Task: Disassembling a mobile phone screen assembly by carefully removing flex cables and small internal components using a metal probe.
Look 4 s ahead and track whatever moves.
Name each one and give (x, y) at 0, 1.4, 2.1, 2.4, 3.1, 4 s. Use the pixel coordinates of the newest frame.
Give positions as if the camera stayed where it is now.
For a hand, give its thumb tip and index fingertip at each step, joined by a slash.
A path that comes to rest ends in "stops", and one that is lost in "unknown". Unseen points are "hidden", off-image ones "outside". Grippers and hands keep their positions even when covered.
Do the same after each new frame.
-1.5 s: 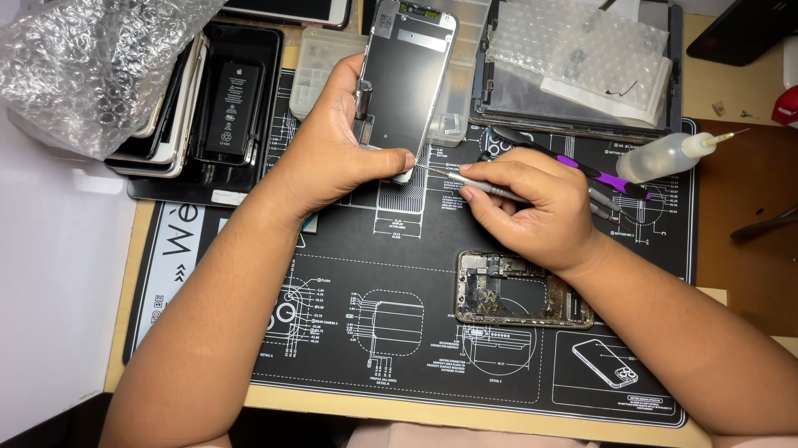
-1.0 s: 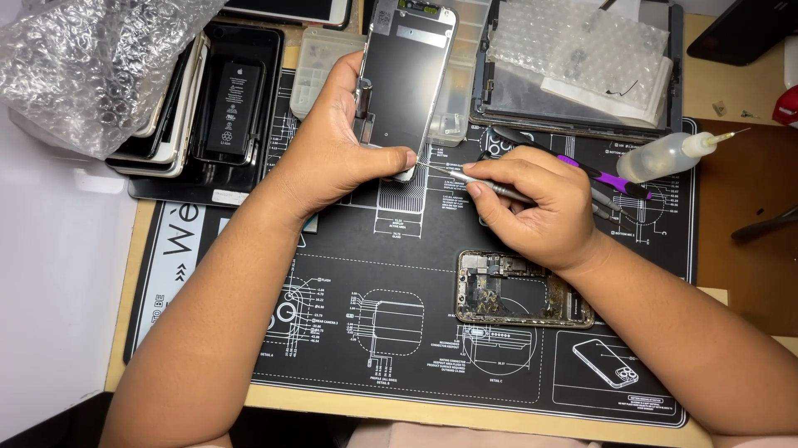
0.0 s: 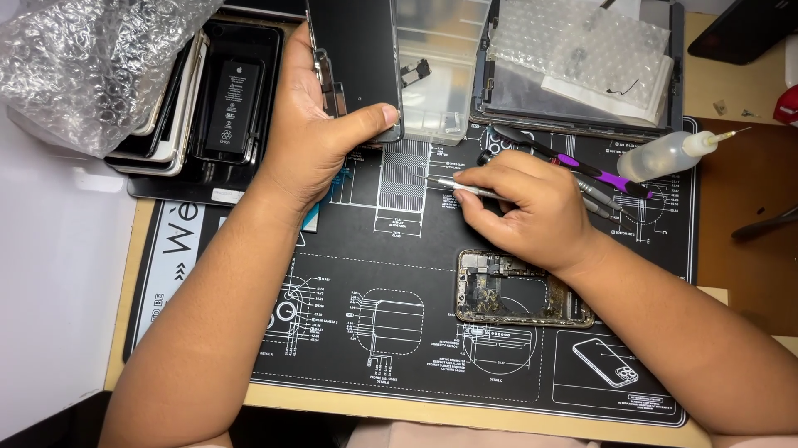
phone screen assembly: (357, 52) (357, 53) (360, 54) (362, 71) (374, 95) (405, 112)
slim silver precision screwdriver: (480, 192) hidden hidden hidden (498, 197) (492, 189)
left hand: (394, 110)/(339, 14) (394, 110)/(341, 14) (394, 110)/(347, 20) (382, 99)/(366, 45) (376, 113)/(398, 54) (416, 140)/(412, 78)
right hand: (461, 191)/(461, 181) (455, 216)/(426, 179) (453, 220)/(420, 176) (462, 216)/(441, 179) (489, 195)/(493, 182) (492, 188)/(494, 176)

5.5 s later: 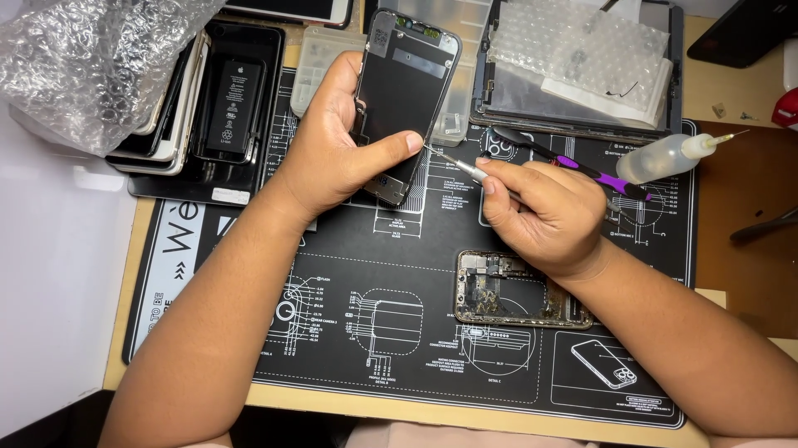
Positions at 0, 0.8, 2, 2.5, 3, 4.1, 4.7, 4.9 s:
left hand: (419, 134)/(401, 73) (418, 131)/(392, 65) (421, 137)/(399, 75) (409, 121)/(399, 63) (408, 116)/(403, 61) (409, 119)/(399, 65) (403, 113)/(392, 68) (401, 110)/(357, 5)

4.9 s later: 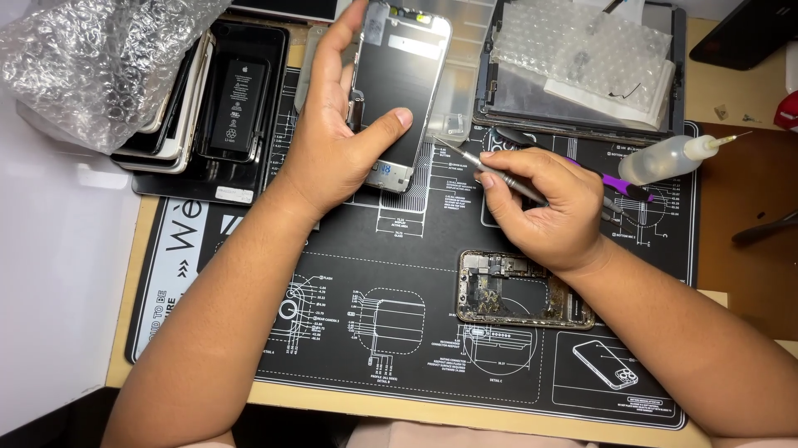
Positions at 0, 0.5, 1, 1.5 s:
phone screen assembly: (399, 95) (411, 103) (412, 105) (468, 152)
slim silver precision screwdriver: (497, 173) (505, 171) (517, 161) (581, 131)
left hand: (405, 109)/(363, 5) (430, 132)/(436, 112) (424, 114)/(421, 116) (457, 158)/(457, 161)
right hand: (483, 171)/(487, 160) (495, 165)/(498, 152) (507, 166)/(518, 125) (504, 161)/(553, 155)

